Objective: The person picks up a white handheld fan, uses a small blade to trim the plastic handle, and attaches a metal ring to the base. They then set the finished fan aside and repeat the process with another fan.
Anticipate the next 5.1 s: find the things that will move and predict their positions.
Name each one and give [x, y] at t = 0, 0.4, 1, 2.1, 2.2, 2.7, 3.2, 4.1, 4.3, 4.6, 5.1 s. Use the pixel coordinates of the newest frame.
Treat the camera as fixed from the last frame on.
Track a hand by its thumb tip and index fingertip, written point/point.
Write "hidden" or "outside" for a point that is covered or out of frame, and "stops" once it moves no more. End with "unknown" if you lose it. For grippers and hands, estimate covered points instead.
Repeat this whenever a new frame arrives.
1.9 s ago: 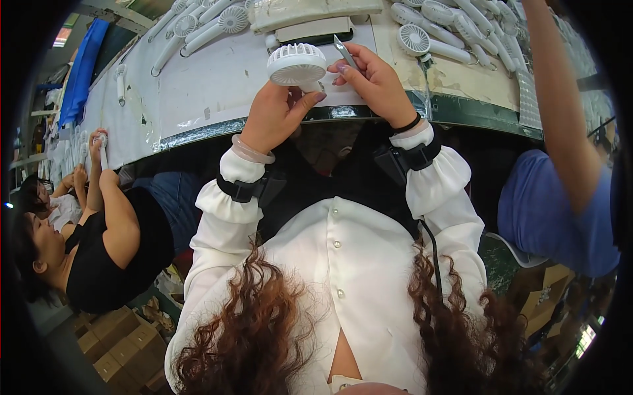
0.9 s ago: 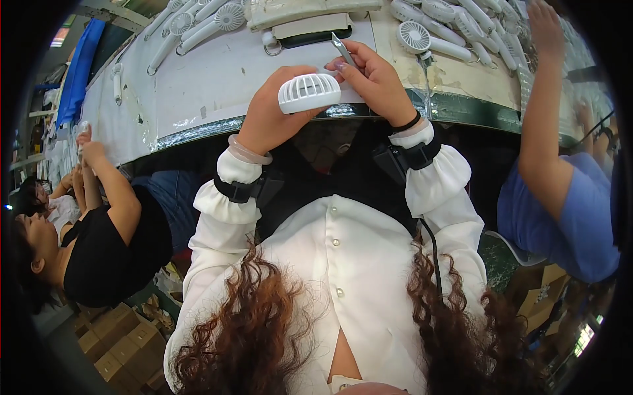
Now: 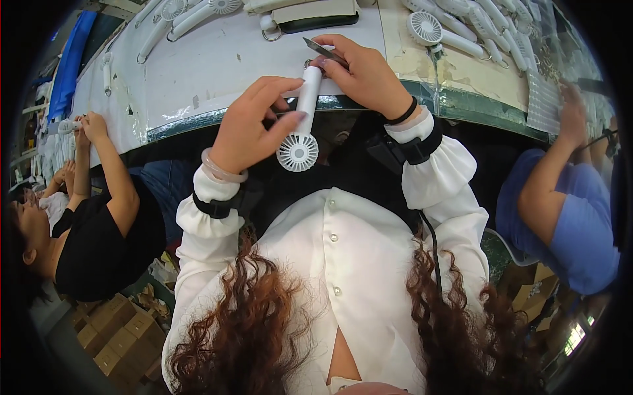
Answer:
white handheld fan: [305, 117] [300, 105] [284, 99] [285, 97] [285, 96] [284, 97] [282, 98] [280, 101] stops
small metal utility knife: [327, 53] [336, 56] [338, 51] [342, 41] [343, 42] [343, 39] [331, 51] [321, 69] stops
left hand: [295, 116]/[303, 88] [308, 116]/[298, 79] [291, 104]/[280, 72] unknown
right hand: [325, 62]/[316, 41] [335, 61]/[328, 42] [348, 59]/[331, 50] [351, 58]/[331, 51] [352, 58]/[333, 48] [356, 58]/[335, 46] [351, 65]/[331, 43] [346, 85]/[315, 66] stops

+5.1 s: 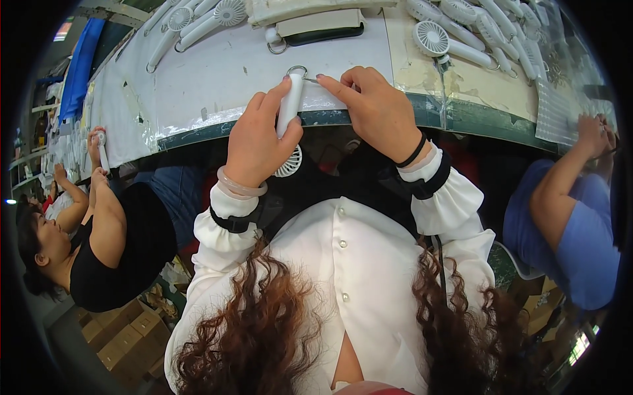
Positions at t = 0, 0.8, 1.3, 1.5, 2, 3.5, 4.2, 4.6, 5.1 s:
white handheld fan: [288, 117] [287, 116] [287, 116] [287, 117] [287, 115] [298, 128] stops
small metal utility knife: [330, 84] [330, 83] [330, 82] [331, 83] [330, 85] [333, 75] [331, 80] [332, 78] [357, 65]
right hand: [355, 99]/[322, 80] [354, 97]/[321, 80] [355, 97]/[322, 80] [355, 97]/[322, 80] [353, 99]/[321, 81] [332, 91]/[322, 74] [331, 97]/[331, 87] [330, 93]/[333, 86] [351, 77]/[351, 71]

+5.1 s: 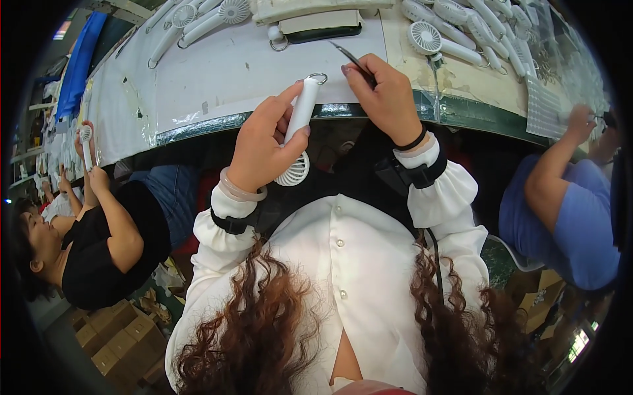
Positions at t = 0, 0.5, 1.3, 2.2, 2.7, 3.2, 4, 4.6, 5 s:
white handheld fan: [299, 119] [298, 129] [287, 119] [287, 119] [287, 119] [284, 117] [276, 130] stops
small metal utility knife: [355, 62] [358, 67] [329, 86] [325, 90] [327, 93] [325, 92] [323, 86] stops
left hand: [303, 132]/[302, 89] [295, 128]/[309, 91] [294, 124]/[285, 88] unknown
right hand: [349, 74]/[349, 68] [338, 85]/[327, 73] [348, 99]/[326, 81] [341, 103]/[317, 84] [342, 108]/[316, 85] [340, 106]/[314, 84] stops

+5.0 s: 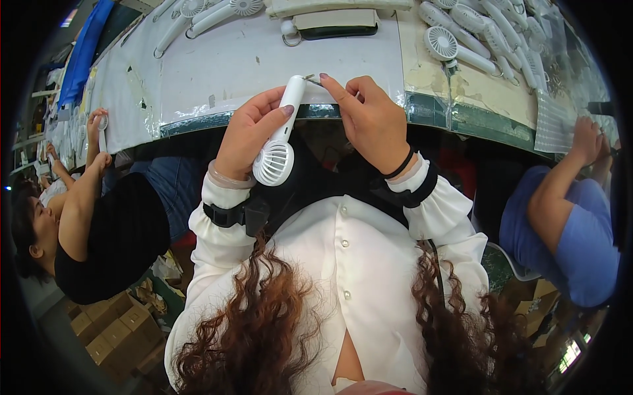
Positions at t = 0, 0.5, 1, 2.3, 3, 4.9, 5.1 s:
white handheld fan: [284, 128] [282, 127] [290, 135] [298, 40] [300, 49] [308, 44] [310, 46]
small metal utility knife: [334, 87] [334, 86] [345, 73] [373, 35] hidden [372, 35] [372, 36]
left hand: [289, 109]/[292, 92] [283, 103]/[298, 95] [290, 118]/[303, 98] [329, 63]/[305, 57] [328, 70]/[304, 68] [337, 70]/[309, 63] [338, 71]/[308, 64]

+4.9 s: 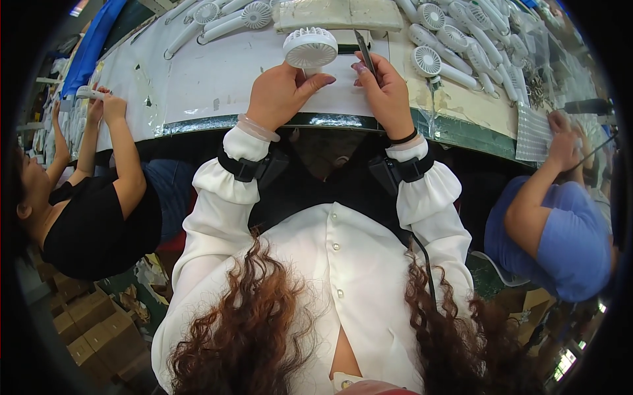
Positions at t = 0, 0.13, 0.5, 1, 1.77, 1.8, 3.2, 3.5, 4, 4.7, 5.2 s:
white handheld fan: [310, 59] [311, 61] [310, 68] [307, 105] [318, 130] [317, 131] [295, 142] stops
small metal utility knife: [366, 54] [366, 55] [364, 54] [362, 56] [335, 80] [335, 79] [338, 120] stops
left hand: [334, 83]/[308, 77] [334, 85]/[307, 78] [336, 95]/[310, 80] [328, 110]/[314, 88] [313, 130]/[315, 105] [313, 131]/[313, 104] [298, 151]/[294, 113] stops
right hand: [359, 68]/[354, 55] [358, 68]/[355, 55] [357, 69]/[354, 56] [357, 70]/[352, 59] [337, 90]/[336, 81] [338, 90]/[337, 81] [352, 137]/[330, 114] stops

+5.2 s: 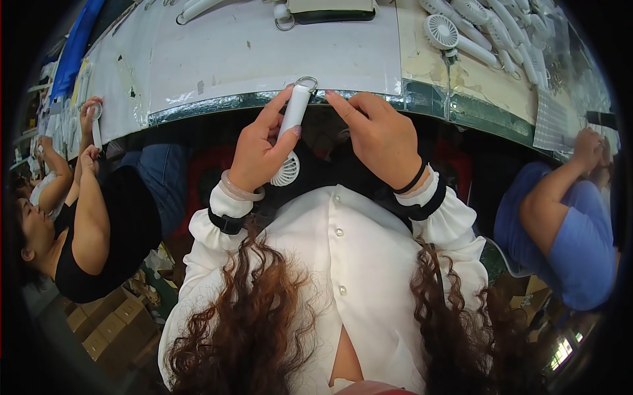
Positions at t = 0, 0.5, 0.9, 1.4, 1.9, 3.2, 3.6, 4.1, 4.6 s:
white handheld fan: [290, 124] [286, 134] [282, 117] [270, 95] [269, 96] [269, 96] [269, 96] [267, 95] [286, 112]
small metal utility knife: [341, 100] [337, 96] [344, 87] [338, 85] [339, 87] [339, 85] [338, 87] [343, 69] [366, 56]
left hand: [295, 131]/[291, 91] [291, 129]/[293, 94] [282, 127]/[292, 96] [256, 106]/[289, 81] [253, 106]/[289, 82] [256, 105]/[292, 81] [255, 105]/[290, 81] [256, 104]/[289, 80] [279, 96]/[301, 69]
right hand: [355, 121]/[328, 95] [357, 112]/[330, 88] [365, 100]/[340, 77] [366, 93]/[330, 76] [366, 95]/[333, 82] [368, 92]/[334, 76] [367, 96]/[331, 79] [363, 84]/[343, 61] [340, 73]/[327, 53]

